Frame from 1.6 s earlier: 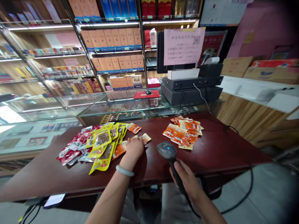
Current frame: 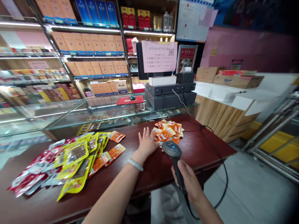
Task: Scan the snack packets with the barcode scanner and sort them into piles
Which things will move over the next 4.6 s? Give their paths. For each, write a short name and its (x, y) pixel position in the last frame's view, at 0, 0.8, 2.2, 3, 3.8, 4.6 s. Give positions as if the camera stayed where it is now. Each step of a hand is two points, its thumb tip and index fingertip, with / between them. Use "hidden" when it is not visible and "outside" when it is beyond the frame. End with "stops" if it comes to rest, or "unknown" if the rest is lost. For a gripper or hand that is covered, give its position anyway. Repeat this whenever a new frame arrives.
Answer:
black barcode scanner: (175, 162) (136, 151) (175, 150) (147, 166) (157, 164) (187, 158)
orange snack packet: (116, 136) (119, 137) hidden (172, 131) (172, 131) hidden
orange snack packet: (115, 153) (115, 153) (115, 153) (123, 157) (140, 150) (188, 143)
left hand: (158, 143)/(152, 130) (129, 143)/(130, 137) unknown
right hand: (178, 161)/(176, 165) (138, 147)/(138, 155) (177, 147)/(175, 156) (149, 162)/(150, 171) (158, 162)/(157, 169) (190, 157)/(187, 166)

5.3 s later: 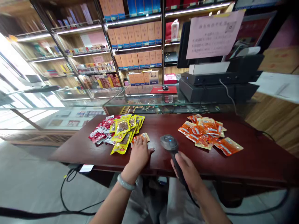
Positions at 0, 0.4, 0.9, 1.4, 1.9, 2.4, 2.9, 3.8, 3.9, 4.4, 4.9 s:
black barcode scanner: (174, 155) (177, 156) (205, 158) (240, 162) (201, 153) (139, 140) (139, 139) (177, 130) (175, 131) (162, 139) (158, 142)
orange snack packet: (141, 139) (153, 145) (181, 140) (212, 128) (208, 127) (208, 127) (208, 127) (208, 127) (208, 127) hidden hidden
yellow snack packet: (122, 126) (122, 126) (122, 126) (122, 126) (122, 126) (121, 126) (128, 120) (169, 119) stops
left hand: (152, 149)/(145, 138) (150, 146)/(148, 139) (178, 141)/(175, 137) (215, 136)/(218, 130) (178, 133)/(177, 127) (120, 128)/(114, 130) (122, 122)/(123, 124) (164, 120)/(163, 122) (159, 120)/(158, 120) (117, 133)/(113, 133) (113, 140)/(109, 143)
right hand: (176, 153)/(174, 161) (180, 153)/(178, 161) (212, 157)/(202, 159) (246, 162)/(235, 168) (205, 153)/(199, 154) (140, 135)/(141, 142) (141, 134)/(142, 143) (178, 125)/(178, 133) (176, 126)/(176, 134) (163, 136)/(164, 144) (159, 139)/(161, 148)

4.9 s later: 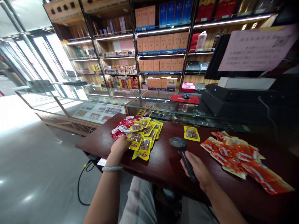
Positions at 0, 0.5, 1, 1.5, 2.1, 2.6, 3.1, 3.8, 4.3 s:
black barcode scanner: (183, 154) (188, 155) (188, 154) (196, 147) (214, 147) (207, 151) (193, 159) (213, 163) (224, 165)
yellow snack packet: (135, 141) (133, 138) (132, 139) (166, 131) (192, 136) (196, 135) stops
yellow snack packet: (143, 149) (143, 149) (143, 149) (143, 149) (143, 149) (143, 149) (150, 153) (185, 149) (202, 147)
left hand: (133, 140)/(128, 142) (129, 136)/(127, 140) (126, 134)/(125, 140) (159, 133)/(159, 136) (186, 136)/(185, 137) (179, 141)/(174, 135) (146, 155)/(138, 155) (177, 151)/(175, 151) (194, 149)/(194, 150)
right hand: (185, 151)/(185, 161) (191, 152)/(190, 162) (191, 151)/(190, 161) (200, 145)/(197, 156) (218, 142)/(211, 150) (209, 148)/(204, 155) (197, 157)/(194, 168) (220, 162)/(213, 171) (232, 164)/(225, 174)

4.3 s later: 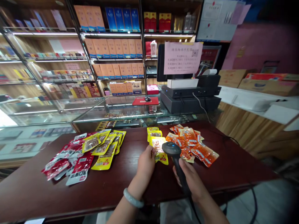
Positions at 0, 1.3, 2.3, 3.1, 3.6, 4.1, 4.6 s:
black barcode scanner: (176, 162) (169, 167) (172, 169) (184, 168) (175, 171) (157, 174) (153, 178)
yellow snack packet: (105, 157) (106, 155) (151, 158) (166, 155) (169, 161) stops
left hand: (154, 153)/(154, 155) (114, 157)/(105, 158) (147, 163)/(144, 161) (164, 161)/(154, 148) (124, 147)/(117, 144) (105, 154)/(108, 149) (100, 155)/(102, 152)
right hand: (180, 158)/(178, 169) (170, 165)/(171, 173) (176, 167)/(173, 175) (188, 166)/(184, 174) (177, 169)/(174, 170) (159, 171)/(158, 175) (155, 175)/(155, 181)

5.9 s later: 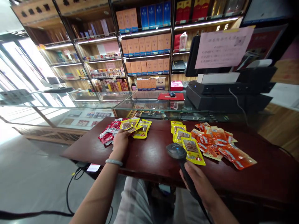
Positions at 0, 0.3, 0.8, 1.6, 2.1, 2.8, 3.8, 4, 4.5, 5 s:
black barcode scanner: (182, 164) (181, 164) (179, 165) (183, 165) (184, 161) (195, 133) (176, 147) (174, 150) (190, 142) (204, 148)
yellow snack packet: (134, 129) (136, 135) (136, 138) (137, 134) (153, 132) (176, 128) (191, 128) stops
yellow snack packet: (141, 132) (141, 132) (141, 132) (141, 132) (141, 132) (141, 132) (149, 135) (149, 137) (168, 132) (191, 137)
left hand: (129, 134)/(131, 135) (126, 139)/(128, 139) (133, 140)/(123, 141) (136, 136)/(131, 136) unknown
right hand: (185, 162)/(180, 164) (183, 162)/(180, 166) (182, 162)/(178, 163) (186, 161)/(180, 165) (187, 159)/(183, 160) (198, 128)/(196, 138) (177, 142)/(177, 150) (174, 145)/(174, 153) (194, 137)/(191, 147) (209, 144)/(206, 153)

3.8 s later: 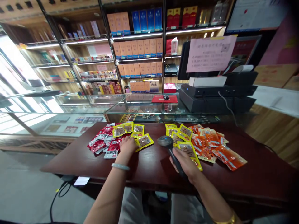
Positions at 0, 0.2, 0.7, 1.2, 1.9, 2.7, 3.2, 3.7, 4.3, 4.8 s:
black barcode scanner: (171, 152) (169, 156) (185, 147) (199, 152) (173, 154) (177, 158) (184, 157) (204, 154) (185, 157) (142, 146)
yellow snack packet: (143, 142) (144, 143) (162, 137) (186, 141) (189, 142) (189, 142) (189, 142) hidden hidden hidden
yellow snack packet: (138, 131) (138, 131) (138, 131) (138, 131) (138, 130) (154, 146) (166, 147) (186, 138) (188, 141) (188, 141)
left hand: (139, 143)/(134, 142) (141, 148)/(135, 142) (158, 141)/(152, 142) (187, 142)/(180, 140) (147, 136)/(141, 128) (153, 148)/(148, 146) (161, 147)/(159, 147) (182, 140)/(180, 137) (153, 138)/(151, 136) (123, 131)/(116, 131)
right hand: (172, 147)/(173, 155) (170, 150)/(170, 159) (189, 142)/(186, 152) (204, 147)/(201, 157) (175, 150)/(175, 160) (180, 152)/(178, 163) (188, 153)/(184, 161) (208, 152)/(204, 161) (188, 155)/(186, 164) (143, 140)/(144, 150)

